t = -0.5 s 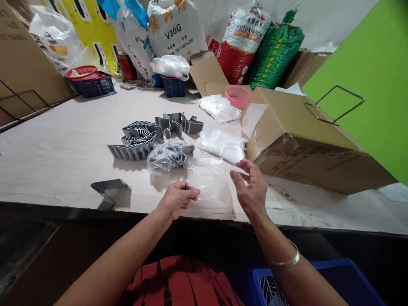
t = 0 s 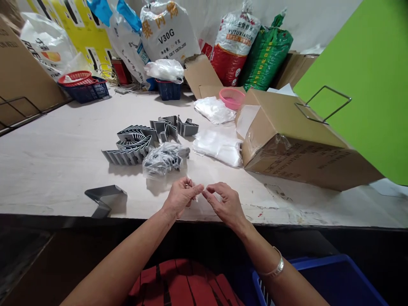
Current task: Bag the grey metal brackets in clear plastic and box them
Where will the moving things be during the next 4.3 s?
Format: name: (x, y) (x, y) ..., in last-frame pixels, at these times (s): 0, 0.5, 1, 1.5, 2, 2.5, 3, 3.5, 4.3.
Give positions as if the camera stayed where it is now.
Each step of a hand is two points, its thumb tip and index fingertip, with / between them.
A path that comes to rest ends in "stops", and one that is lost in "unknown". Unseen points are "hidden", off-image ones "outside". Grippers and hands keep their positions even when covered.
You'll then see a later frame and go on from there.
clear plastic bag: (203, 202) (196, 193) (199, 203) (200, 201) (194, 209) (204, 178) (211, 177) (204, 175) (195, 175)
grey metal bracket: (106, 199) (106, 199) (106, 199) (100, 205) (149, 185) (212, 209) (214, 191) (203, 186) (195, 177)
left hand: (206, 184)/(191, 186) (195, 195)/(189, 182) (182, 194)/(186, 195) (181, 188)/(181, 185) (186, 187)/(185, 181) (196, 185)/(198, 189) (210, 193)/(210, 193) (201, 190)/(193, 195) (191, 186)/(185, 193)
right hand: (205, 192)/(206, 194) (209, 185)/(206, 191) (209, 189)/(209, 184) (73, 239)/(98, 212) (146, 187)/(143, 179) (219, 201)/(209, 205) (220, 183)/(212, 184) (220, 185)/(220, 177) (212, 188)/(213, 196)

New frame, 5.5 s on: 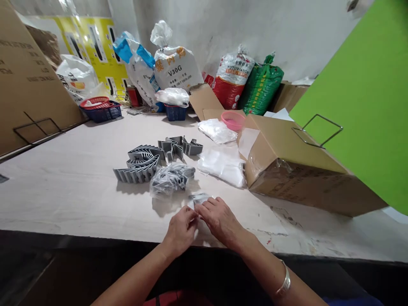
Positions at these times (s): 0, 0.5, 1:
clear plastic bag: (200, 204) (204, 204) (187, 183)
grey metal bracket: (200, 201) (204, 203) (187, 183)
left hand: (194, 218)/(200, 221) (191, 201)/(191, 190) (179, 169)/(179, 170)
right hand: (202, 212)/(197, 213) (211, 196)/(209, 201) (186, 183)/(187, 178)

